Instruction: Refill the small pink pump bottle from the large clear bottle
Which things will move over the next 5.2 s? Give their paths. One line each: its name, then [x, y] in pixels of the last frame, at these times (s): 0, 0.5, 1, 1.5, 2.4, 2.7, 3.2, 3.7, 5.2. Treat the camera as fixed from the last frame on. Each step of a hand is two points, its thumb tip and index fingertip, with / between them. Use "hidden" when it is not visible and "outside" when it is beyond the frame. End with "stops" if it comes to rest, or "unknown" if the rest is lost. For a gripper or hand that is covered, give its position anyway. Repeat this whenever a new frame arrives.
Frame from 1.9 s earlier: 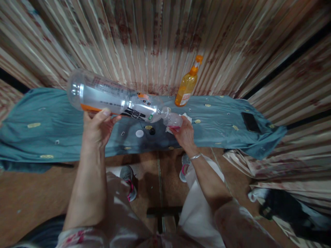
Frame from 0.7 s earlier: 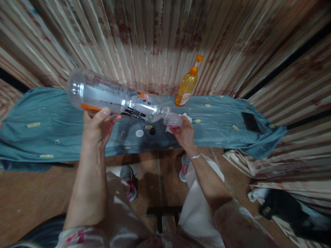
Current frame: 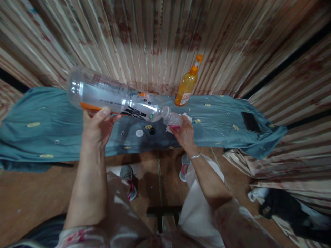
large clear bottle with orange and silver label: [114, 97] [114, 97] [114, 97] [113, 96] [113, 96] [113, 96] [113, 96] [114, 95] [123, 90]
left hand: [113, 110]/[98, 90] [113, 109]/[99, 91] [114, 110]/[100, 93] [113, 109]/[100, 94] [113, 110]/[98, 93] [113, 109]/[99, 95] [114, 109]/[99, 94] [114, 109]/[100, 95] [124, 106]/[110, 92]

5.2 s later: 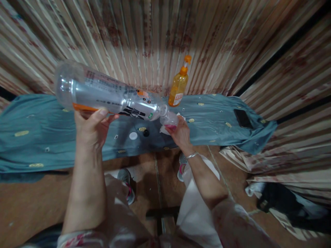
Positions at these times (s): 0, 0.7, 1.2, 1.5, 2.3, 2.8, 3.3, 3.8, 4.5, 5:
large clear bottle with orange and silver label: [109, 95] [112, 92] [115, 91] [117, 90] [125, 85] [129, 82] [129, 81] [129, 80] [130, 78] [129, 77]
left hand: [110, 111]/[95, 98] [114, 109]/[96, 91] [116, 106]/[95, 87] [117, 105]/[97, 85] [125, 101]/[101, 76] [129, 98]/[105, 74] [128, 97]/[109, 74] [131, 98]/[113, 83] [130, 96]/[111, 75] [130, 94]/[109, 78]

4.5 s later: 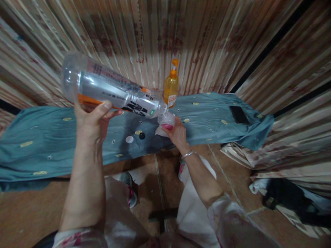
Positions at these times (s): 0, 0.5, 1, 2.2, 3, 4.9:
large clear bottle with orange and silver label: [113, 89] [112, 88] [112, 86] [114, 83] [116, 81] [123, 75]
left hand: [114, 105]/[96, 87] [113, 103]/[94, 90] [113, 101]/[96, 90] [115, 96]/[94, 80] [116, 95]/[97, 80] [124, 87]/[103, 72]

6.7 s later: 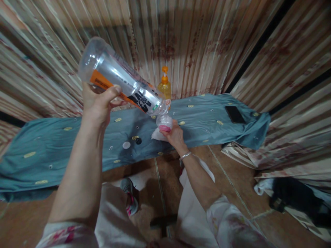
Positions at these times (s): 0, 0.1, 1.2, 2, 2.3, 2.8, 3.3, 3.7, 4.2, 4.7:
large clear bottle with orange and silver label: [121, 79] [121, 79] [124, 77] [128, 74] [130, 73] [134, 71] [134, 70] [136, 69] [137, 68] [139, 67]
left hand: [122, 89]/[105, 75] [122, 89]/[104, 75] [124, 87]/[109, 75] [128, 84]/[113, 71] [132, 83]/[113, 68] [135, 80]/[119, 64] [135, 80]/[118, 65] [139, 79]/[120, 60] [140, 78]/[121, 59] [141, 76]/[122, 53]

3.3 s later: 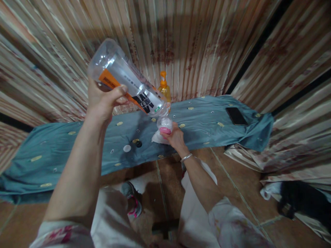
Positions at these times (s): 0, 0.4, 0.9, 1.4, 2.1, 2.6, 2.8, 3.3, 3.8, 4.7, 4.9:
large clear bottle with orange and silver label: [126, 79] [127, 78] [129, 78] [131, 76] [133, 76] [134, 75] [134, 75] [128, 90] [133, 118] [123, 122] [119, 125]
left hand: [127, 88]/[111, 76] [130, 88]/[112, 71] [131, 87]/[113, 70] [133, 85]/[115, 64] [134, 85]/[115, 60] [136, 85]/[118, 61] [136, 84]/[117, 60] [123, 93]/[111, 88] [122, 121]/[124, 123] [119, 134]/[127, 129] [116, 136]/[126, 130]

